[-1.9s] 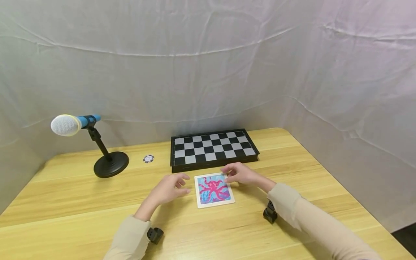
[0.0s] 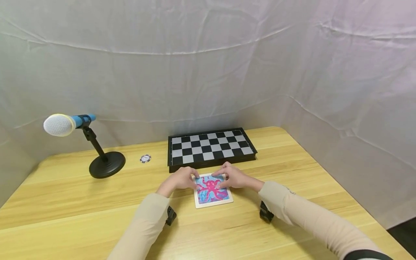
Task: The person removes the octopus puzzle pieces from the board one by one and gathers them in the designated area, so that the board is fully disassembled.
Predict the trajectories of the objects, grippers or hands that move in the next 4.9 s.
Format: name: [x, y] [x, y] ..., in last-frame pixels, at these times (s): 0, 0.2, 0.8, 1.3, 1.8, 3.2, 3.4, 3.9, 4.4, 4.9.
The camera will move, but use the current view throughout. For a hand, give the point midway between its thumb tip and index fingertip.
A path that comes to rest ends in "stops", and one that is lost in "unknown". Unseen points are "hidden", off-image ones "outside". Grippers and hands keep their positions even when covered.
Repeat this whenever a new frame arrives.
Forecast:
blue and pink corner puzzle piece with tentacle: [201, 181] [201, 181] [200, 180] [201, 180] [200, 180] [192, 177] [188, 177] [178, 179] [166, 180] [160, 183]
left hand: [201, 183] [200, 184] [200, 184] [200, 184] [199, 183] [194, 176] [190, 177] [179, 177] [168, 178] [161, 180]

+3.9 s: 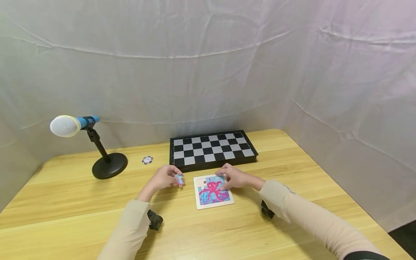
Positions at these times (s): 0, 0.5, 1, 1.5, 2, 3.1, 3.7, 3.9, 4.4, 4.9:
blue and pink corner puzzle piece with tentacle: [179, 180] [168, 181] [162, 183] stops
left hand: [181, 178] [170, 179] [163, 181] [161, 182] [160, 181] [178, 174] [194, 174] [198, 175] [206, 177] [207, 180]

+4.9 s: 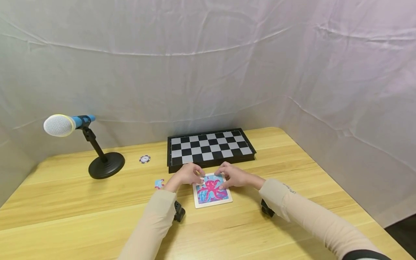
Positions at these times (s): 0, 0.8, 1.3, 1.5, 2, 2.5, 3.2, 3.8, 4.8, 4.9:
blue and pink edge puzzle piece with octopus head: [209, 179] [209, 179] [209, 179] [209, 179] [210, 178] [210, 178] [209, 178] [209, 178] [199, 179] [196, 179]
left hand: [205, 179] [205, 180] [205, 179] [205, 178] [206, 177] [207, 177] [206, 178] [206, 177] [195, 177] [193, 178]

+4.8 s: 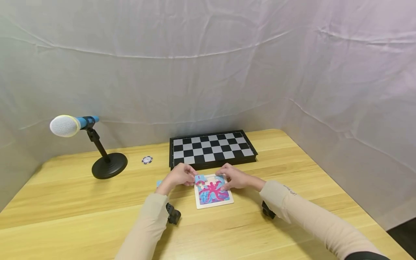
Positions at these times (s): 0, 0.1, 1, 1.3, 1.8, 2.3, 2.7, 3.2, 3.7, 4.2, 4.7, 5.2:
blue and pink edge puzzle piece with octopus head: [201, 180] [198, 180] [181, 181] [177, 181] stops
left hand: [197, 178] [194, 178] [177, 179] [173, 179] [171, 179] [171, 179] [177, 176] [186, 175] [198, 175] [209, 175] [214, 180] [214, 180]

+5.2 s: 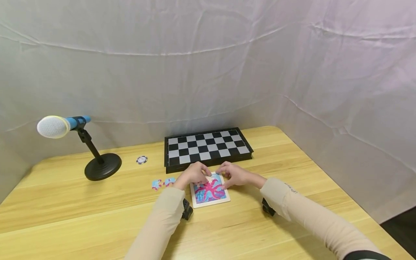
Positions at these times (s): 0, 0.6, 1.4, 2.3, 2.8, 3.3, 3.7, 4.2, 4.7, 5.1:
mostly light blue corner puzzle piece: [217, 178] [217, 178] [216, 177] [216, 176] [212, 176] [203, 175] [198, 175] [191, 176] [185, 177] [184, 177]
left hand: [210, 179] [210, 178] [211, 174] [212, 173] [210, 172] [201, 172] [195, 172] [187, 173] [181, 174] [181, 175]

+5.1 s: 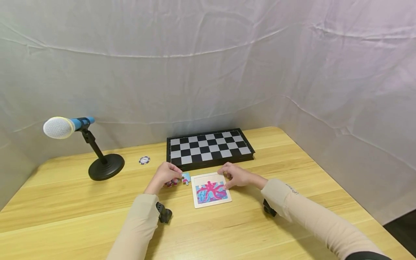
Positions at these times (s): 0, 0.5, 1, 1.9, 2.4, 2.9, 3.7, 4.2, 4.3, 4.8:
left hand: [183, 175] [183, 176] [184, 176] [196, 181] [199, 189] stops
right hand: [221, 181] [221, 181] [220, 182] [218, 185] [217, 186] [218, 186] [216, 190] stops

